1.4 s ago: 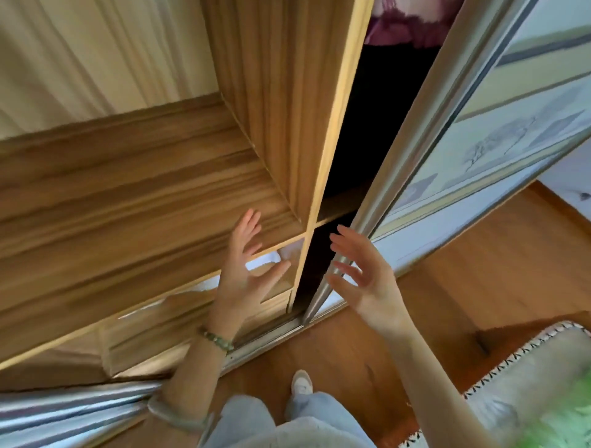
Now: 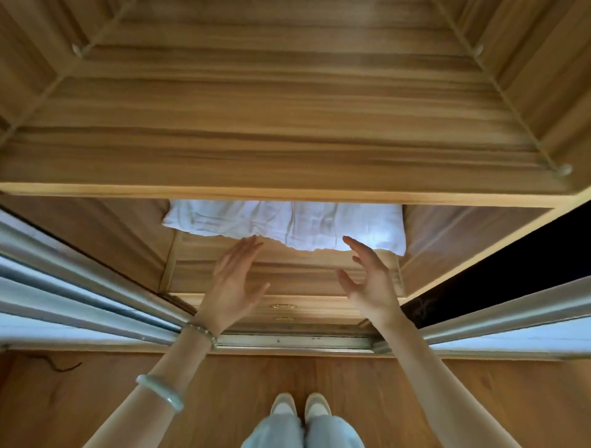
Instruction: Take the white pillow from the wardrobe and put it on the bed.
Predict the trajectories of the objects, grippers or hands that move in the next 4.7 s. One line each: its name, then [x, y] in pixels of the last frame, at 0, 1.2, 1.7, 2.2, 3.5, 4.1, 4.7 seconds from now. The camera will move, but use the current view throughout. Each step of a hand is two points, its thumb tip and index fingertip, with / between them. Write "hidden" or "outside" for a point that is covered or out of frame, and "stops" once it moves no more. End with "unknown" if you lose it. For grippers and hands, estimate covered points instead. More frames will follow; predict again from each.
white pillow: [288, 220] [290, 218] [292, 262] [297, 296] [319, 312] outside hidden
left hand: [266, 283]/[260, 242] [257, 260]/[264, 259] [251, 358]/[263, 346] [261, 389]/[267, 381] [356, 268]/[336, 248] [437, 369]/[412, 323] outside
right hand: [337, 271]/[341, 239] [359, 281]/[348, 267] [363, 337]/[356, 331] [377, 347]/[394, 345] [391, 384]/[409, 384] outside unknown

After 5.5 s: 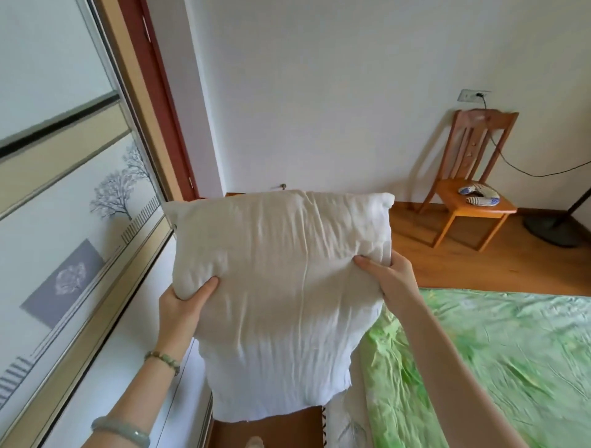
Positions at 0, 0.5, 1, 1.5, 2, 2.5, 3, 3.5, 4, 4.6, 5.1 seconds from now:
white pillow: [282, 300] [306, 194] [334, 154] [368, 130] [412, 128] [458, 127] [540, 137] outside outside outside outside
left hand: [214, 282]/[205, 277] [268, 161]/[261, 160] [309, 130]/[304, 129] [353, 111]/[349, 112] [411, 107]/[410, 111] [463, 109]/[467, 112] [541, 121]/[541, 120] outside outside outside outside
right hand: [355, 261]/[359, 254] [362, 168]/[369, 166] [377, 135]/[384, 133] [406, 122]/[412, 122] [450, 123]/[455, 122] [491, 122]/[496, 125] [588, 137]/outside outside outside outside outside

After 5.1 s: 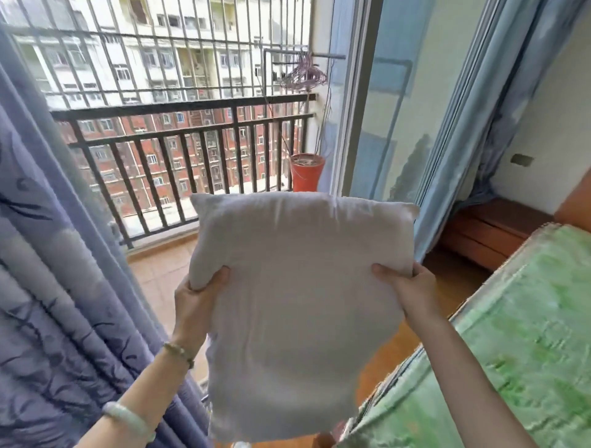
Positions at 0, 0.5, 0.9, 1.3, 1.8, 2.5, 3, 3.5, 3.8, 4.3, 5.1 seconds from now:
white pillow: [295, 312] [315, 232] [357, 217] [415, 199] [458, 181] [515, 158] [564, 155] outside outside outside outside
left hand: [227, 270]/[221, 267] [278, 194]/[278, 198] [333, 186]/[332, 185] [390, 174]/[389, 172] [434, 161]/[433, 160] [495, 143]/[494, 142] [547, 140]/[547, 137] outside outside outside outside
right hand: [370, 269]/[381, 255] [372, 224]/[386, 225] [417, 218]/[424, 217] [473, 201]/[480, 199] [511, 180]/[519, 179] [561, 158]/[570, 158] outside outside outside outside outside

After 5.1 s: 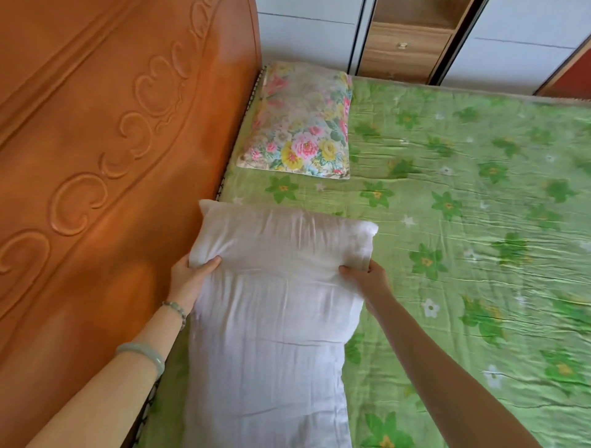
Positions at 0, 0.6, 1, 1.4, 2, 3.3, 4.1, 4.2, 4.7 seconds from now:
white pillow: [274, 331] [278, 291] [279, 286] [279, 284] [276, 301] [273, 320] stops
left hand: [221, 259]/[213, 250] [251, 231]/[235, 233] [249, 203]/[244, 213] [236, 204]/[233, 217] [240, 269]/[234, 280] outside/[177, 445] [210, 410]/[202, 385] [212, 388]/[203, 364] [223, 311]/[211, 295]
right hand: [339, 270]/[348, 262] [324, 240]/[329, 238] [335, 216]/[335, 227] [337, 213]/[337, 224] [322, 276]/[322, 282] outside [314, 414]/[324, 390] [311, 395]/[321, 368] [318, 328]/[317, 302]

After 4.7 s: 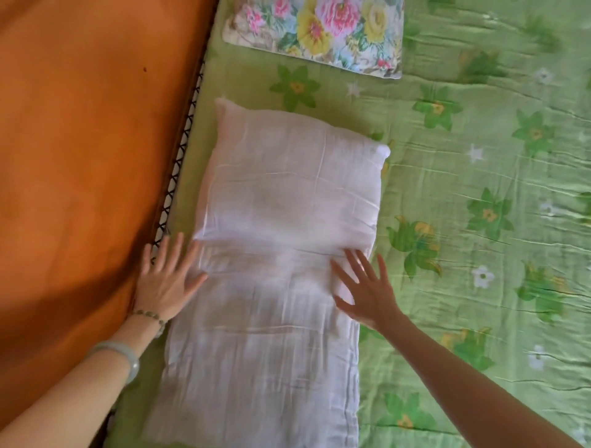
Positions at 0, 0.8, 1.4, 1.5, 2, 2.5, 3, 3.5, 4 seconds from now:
white pillow: [279, 282] [279, 260] [279, 260] [279, 260] [279, 260] [279, 260] [279, 260] [278, 263] [275, 276]
left hand: [208, 273]/[191, 245] [288, 139]/[285, 110] [282, 207]/[278, 174] [280, 240]/[275, 210] [278, 243]/[273, 215] [258, 350]/[253, 318] [233, 422]/[234, 382] [162, 427]/[145, 404] outside/[128, 438]
right hand: [337, 296]/[339, 262] [327, 150]/[338, 125] [305, 208]/[316, 177] [295, 236]/[303, 207] [291, 239]/[299, 212] [276, 339]/[277, 309] [271, 415]/[272, 380] outside/[348, 427] outside/[355, 437]

